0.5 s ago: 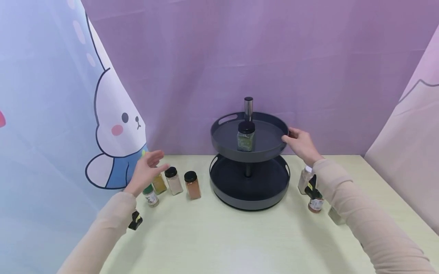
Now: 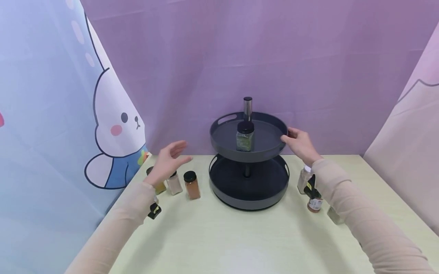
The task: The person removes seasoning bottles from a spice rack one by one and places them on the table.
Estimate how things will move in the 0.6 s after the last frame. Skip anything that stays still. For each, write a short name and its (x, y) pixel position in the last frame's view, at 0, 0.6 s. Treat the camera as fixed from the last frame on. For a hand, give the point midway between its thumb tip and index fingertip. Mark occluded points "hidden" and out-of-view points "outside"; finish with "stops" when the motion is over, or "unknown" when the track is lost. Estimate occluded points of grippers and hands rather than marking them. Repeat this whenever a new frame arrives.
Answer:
left hand: (188, 149) (216, 141)

